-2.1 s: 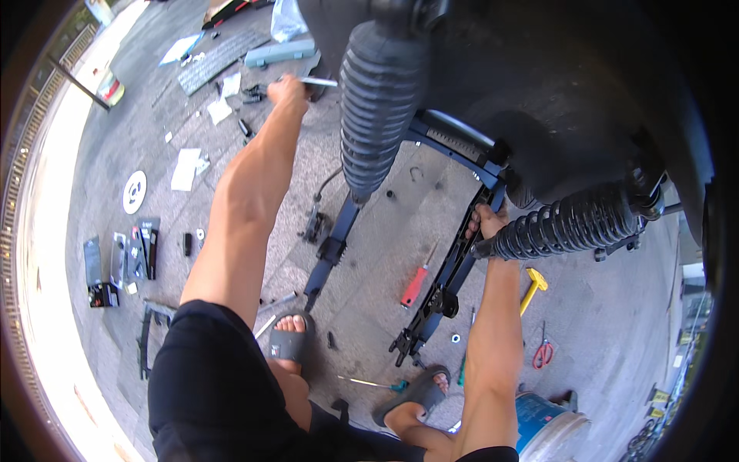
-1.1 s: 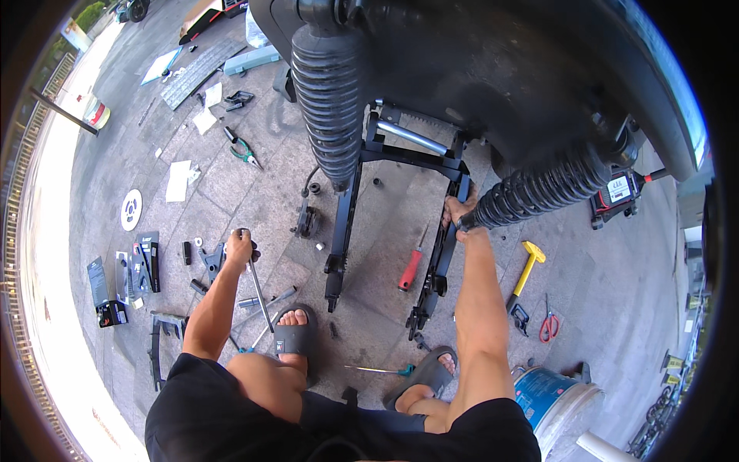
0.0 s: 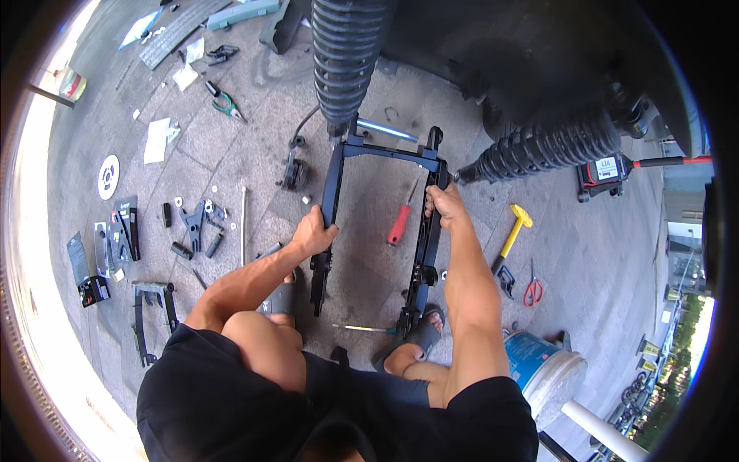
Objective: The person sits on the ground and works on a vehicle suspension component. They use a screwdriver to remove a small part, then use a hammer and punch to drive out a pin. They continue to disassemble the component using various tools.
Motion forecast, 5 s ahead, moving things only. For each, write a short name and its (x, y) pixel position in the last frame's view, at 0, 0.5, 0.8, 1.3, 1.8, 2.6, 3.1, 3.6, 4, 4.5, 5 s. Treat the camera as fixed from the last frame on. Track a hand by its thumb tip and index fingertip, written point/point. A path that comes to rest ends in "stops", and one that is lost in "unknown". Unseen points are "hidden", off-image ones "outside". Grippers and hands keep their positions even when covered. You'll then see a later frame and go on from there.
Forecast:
black swingarm frame: (379, 219) (372, 241) (379, 240) (373, 229) stops
black round bushing: hidden hidden hidden (301, 129) (346, 201) (420, 258) (414, 270) (412, 271) (407, 271) (387, 280) (389, 263)
left hand: (332, 225)/(317, 213) (337, 241)/(322, 229) (288, 174)/(287, 173) (308, 138)/(300, 136) (349, 208)/(349, 199) (403, 257)/(411, 249) (405, 275)/(405, 258) (404, 280)/(405, 261) (401, 272)/(404, 256) (395, 280)/(390, 252) (389, 274)/(388, 254)
right hand: (427, 190)/(430, 189) (424, 217)/(430, 210) (440, 221)/(451, 209) (445, 262)/(450, 240) (374, 240)/(374, 205) (412, 272)/(422, 245) (412, 284)/(419, 258) (411, 285)/(418, 259) (409, 280)/(418, 264) (395, 281)/(384, 265) (396, 273)/(397, 256)

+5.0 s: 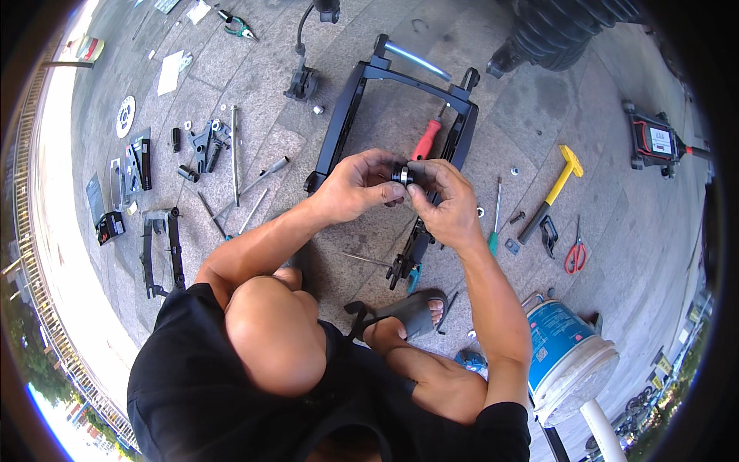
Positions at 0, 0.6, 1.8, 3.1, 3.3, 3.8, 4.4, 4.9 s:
black round bushing: (403, 174) (404, 185) (412, 201) (412, 206) (416, 207) (419, 202) (422, 191) (424, 185)
left hand: (401, 187)/(403, 165) (397, 198)/(403, 174) (399, 214)/(410, 185) (401, 225)/(412, 189) (405, 227)/(420, 192) (414, 223)/(422, 184) (418, 207)/(415, 177) (421, 195)/(419, 179)
right hand: (410, 189)/(412, 166) (404, 207)/(413, 176) (417, 217)/(429, 199) (436, 196)/(414, 200) (439, 191)/(411, 203) (442, 189)/(426, 214) (445, 178)/(432, 205) (433, 177)/(436, 199)

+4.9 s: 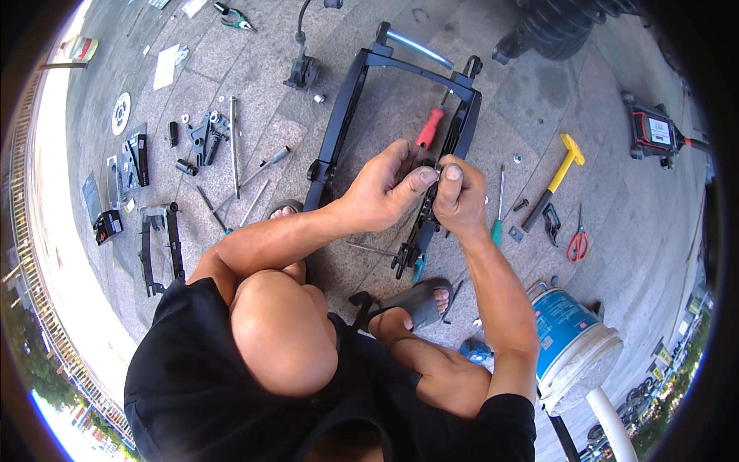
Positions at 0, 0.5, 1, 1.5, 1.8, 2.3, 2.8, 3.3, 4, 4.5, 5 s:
black round bushing: (432, 171) (420, 177) (442, 169) (420, 164) (410, 166) (413, 198) (440, 215) (438, 196) (399, 226) (374, 209) (176, 345)
left hand: (430, 180)/(427, 164) (429, 198)/(424, 161) (422, 163)/(430, 159) (419, 180)/(418, 154) (403, 169)/(406, 160) (409, 207)/(415, 189) (434, 225)/(445, 203) (442, 200)/(438, 191) (415, 248)/(406, 224) (379, 240)/(379, 205) (172, 351)/(183, 339)
right hand: (442, 162)/(444, 185) (438, 169)/(437, 189) (434, 175)/(442, 162) (429, 163)/(429, 162) (534, 184)/(531, 186) (476, 235)/(477, 235) (476, 218)/(455, 227) (564, 249)/(570, 250) (470, 206)/(462, 199) (414, 192)/(407, 209) (256, 417)/(291, 411)

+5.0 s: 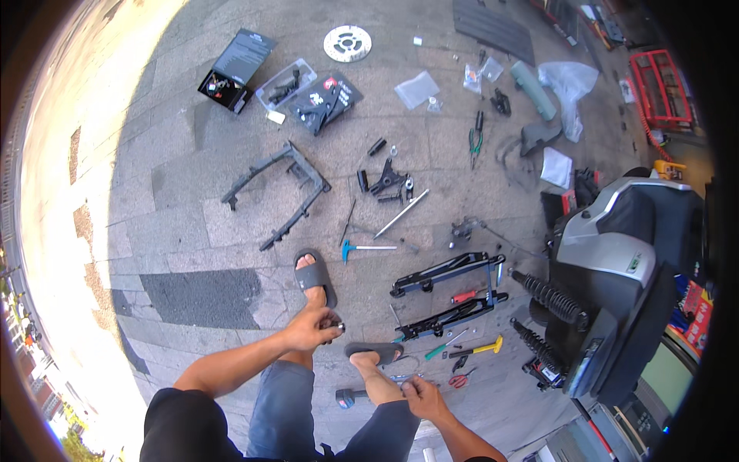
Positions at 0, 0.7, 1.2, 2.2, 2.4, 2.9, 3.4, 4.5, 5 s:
black round bushing: (336, 327) (306, 135) (473, 16) outside outside (491, 172) (381, 408) (451, 296) (453, 289)
red-handled screwdriver: (466, 296) (466, 296) (466, 296) (466, 296) (466, 296) (466, 296) (466, 296) (477, 290) (431, 328)
slim metal hand tool: hidden outside outside outside (462, 33) (372, 199) (286, 418) hidden (424, 365)
left hand: (340, 333)/(339, 325) (312, 129)/(309, 138) (478, 11)/(470, 22) outside outside (508, 173)/(484, 177) (393, 404)/(374, 406) (452, 298)/(450, 293) (457, 283)/(452, 291)
right hand: (404, 387)/(405, 387) (518, 153)/(513, 170) (490, 44)/(489, 50) outside (443, 18)/(443, 33) (335, 160)/(334, 177) (268, 403)/(266, 397) (459, 284)/(474, 287) (420, 337)/(437, 327)

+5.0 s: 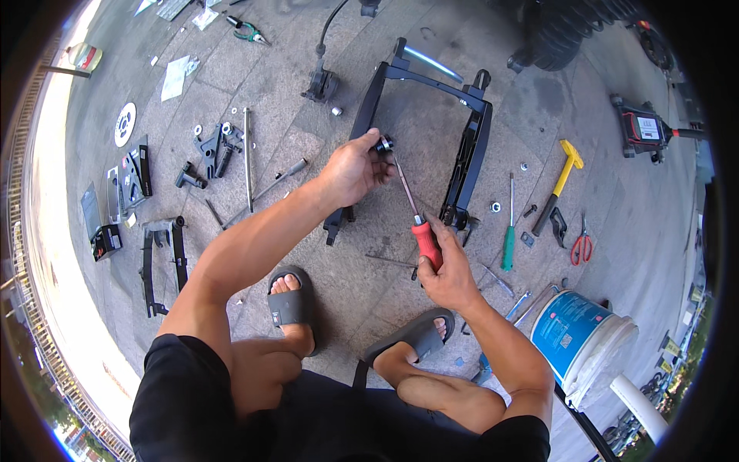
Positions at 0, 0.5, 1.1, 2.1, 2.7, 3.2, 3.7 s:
black round bushing: (382, 144) (379, 125) (382, 133) (396, 143) (430, 178) (385, 168) (388, 226)
red-handled screwdriver: (421, 229) (432, 218) (428, 232) (438, 245) (440, 234) (486, 235) (455, 286)
left hand: (375, 131)/(386, 148) (370, 108)/(398, 117) (374, 110)/(394, 122) (384, 117)/(402, 130) (426, 151)/(434, 164) (382, 149)/(400, 155) (389, 230)/(390, 224)
right hand: (426, 259)/(432, 217) (435, 247)/(442, 201) (428, 254)/(432, 208) (436, 259)/(438, 217) (433, 244)/(440, 195) (480, 246)/(487, 215) (446, 294)/(460, 279)

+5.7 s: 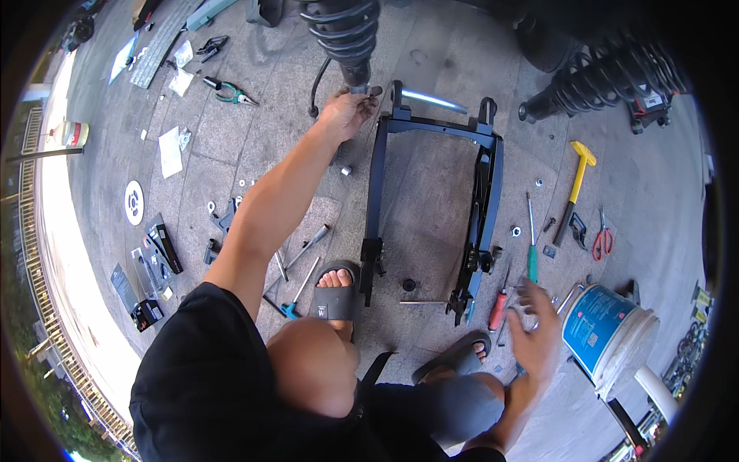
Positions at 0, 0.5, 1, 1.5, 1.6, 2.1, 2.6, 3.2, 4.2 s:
black swingarm frame: (430, 191) (430, 191) (430, 191) (430, 191) (430, 191) (430, 191) (430, 191) (430, 191) (427, 207)
silver spacer tube: (434, 100) (434, 100) (433, 99) (430, 94) (431, 92) (431, 94) (434, 90) (430, 205) (403, 209)
silver-rimmed bearing bushing: (374, 92) (386, 95) (397, 83) (387, 99) (385, 98) (377, 96) (369, 94) (375, 131) (444, 95)
left hand: (366, 89)/(367, 87) (383, 90)/(387, 88) (394, 84)/(395, 76) (392, 93)/(390, 85) (392, 95)/(391, 86) (391, 95)/(393, 88) (367, 89)/(369, 87) (360, 133)/(374, 122) (383, 118)/(384, 107)
right hand: (516, 309)/(526, 282) (393, 389)/(417, 354) (447, 108)/(449, 90) (443, 104)/(440, 88) (446, 100)/(443, 86) (450, 102)/(446, 87) (454, 96)/(447, 84) (444, 219)/(446, 200) (443, 100)/(443, 93)

